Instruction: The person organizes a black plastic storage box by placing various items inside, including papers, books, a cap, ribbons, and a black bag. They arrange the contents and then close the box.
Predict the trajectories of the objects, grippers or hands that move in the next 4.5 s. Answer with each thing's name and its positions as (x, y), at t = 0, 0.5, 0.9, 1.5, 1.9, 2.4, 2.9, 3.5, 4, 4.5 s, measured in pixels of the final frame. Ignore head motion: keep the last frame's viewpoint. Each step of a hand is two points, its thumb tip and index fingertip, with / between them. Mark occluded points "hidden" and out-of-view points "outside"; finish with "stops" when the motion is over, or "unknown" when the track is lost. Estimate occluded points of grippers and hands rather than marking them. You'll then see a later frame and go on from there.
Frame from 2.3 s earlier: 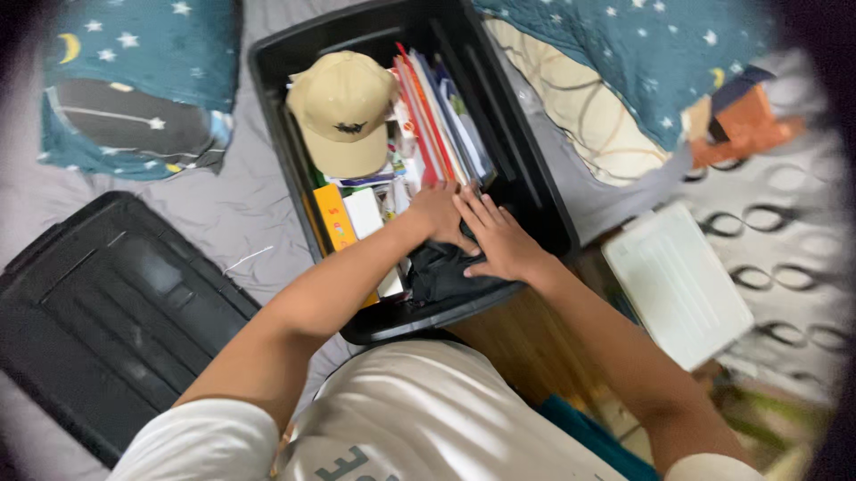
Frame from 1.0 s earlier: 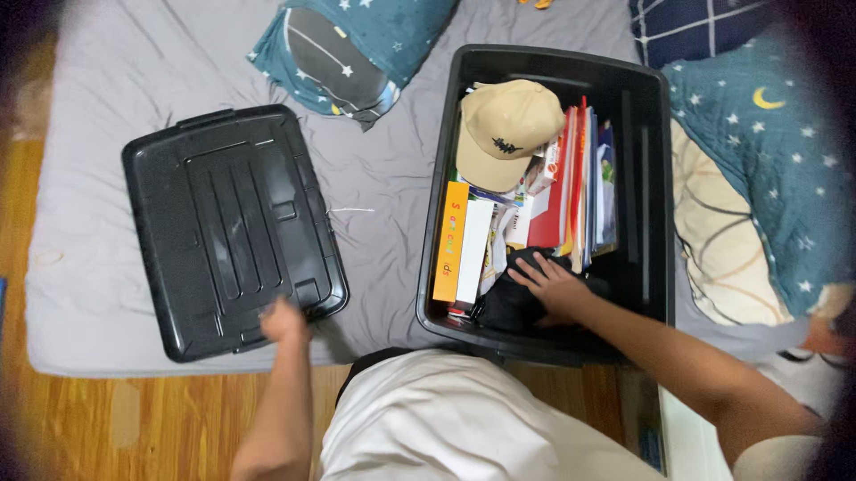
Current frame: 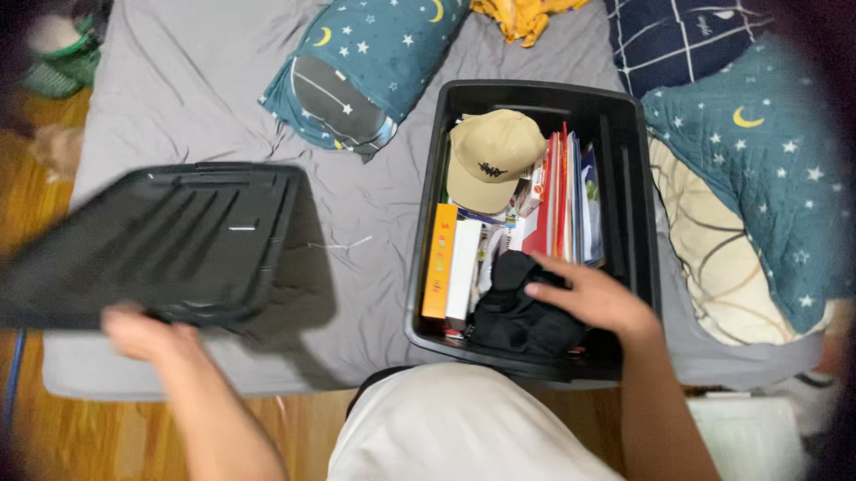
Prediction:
black plastic lid: (160, 247) (141, 123) (485, 133) (553, 183) (562, 155) (544, 196) (665, 236) (598, 267) (720, 444) outside
black plastic storage box: (535, 227) (535, 227) (535, 227) (535, 227) (521, 192) (524, 222) (576, 255) (540, 257) (669, 419) outside
left hand: (123, 303)/(130, 286) (151, 238)/(98, 173) (404, 264)/(436, 216) (475, 339)/(503, 311) (478, 337)/(495, 297) (529, 188)/(532, 157) (588, 109)/(545, 112) (507, 117)/(470, 138) (603, 216)/(581, 230) (731, 379)/(707, 387)
right hand: (534, 293)/(536, 258) (707, 56)/(597, 72) (642, 119)/(625, 117) (610, 266)/(624, 253) (610, 258)/(634, 247) (634, 330)/(691, 365) (602, 404)/(577, 412) (647, 404)/(613, 399) outside outside

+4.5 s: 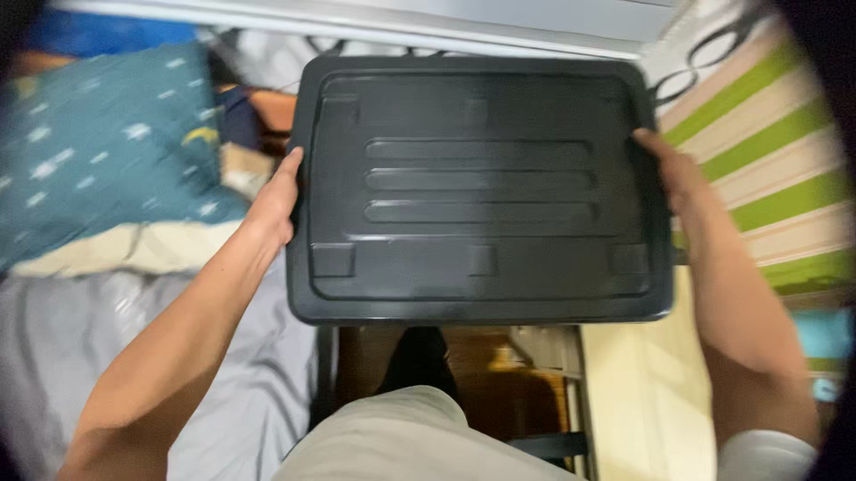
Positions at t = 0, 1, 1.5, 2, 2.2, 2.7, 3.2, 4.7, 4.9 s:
black plastic lid: (479, 190) (526, 121) (521, 116) (522, 117) (513, 114) (458, 63) (458, 63) hidden hidden
black plastic storage box: (479, 200) (521, 137) (519, 129) (523, 125) (515, 120) (462, 65) (462, 65) hidden hidden
clear plastic wrapper: (127, 305) (127, 305) (127, 305) (127, 305) (127, 305) (127, 305) (127, 305) outside outside
left hand: (298, 153)/(319, 167) (356, 147)/(352, 188) (359, 151)/(371, 175) (393, 185)/(373, 182) (383, 187)/(354, 184) (367, 231)/(335, 220) (336, 274)/(333, 283) outside outside
right hand: (633, 141)/(623, 158) (638, 119)/(644, 142) (650, 114)/(640, 146) (616, 131)/(652, 134) (598, 124)/(634, 124) (397, 198)/(382, 163) (354, 269)/(338, 264) outside outside

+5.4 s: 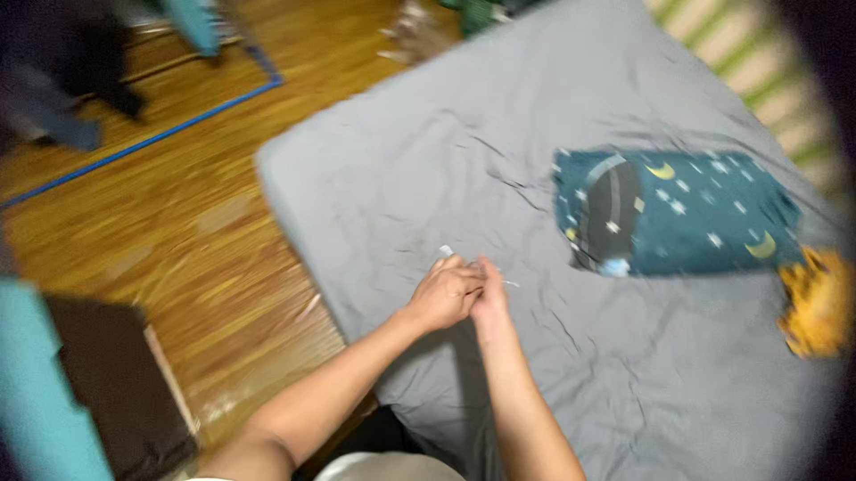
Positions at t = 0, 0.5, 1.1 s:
clear plastic wrapper: (468, 271) (264, 289) outside
thin white strip: (492, 278) (286, 271) outside
left hand: (475, 295)/(481, 289) (210, 324)/(198, 276) outside
right hand: (481, 255)/(474, 264) (286, 243)/(260, 240) outside

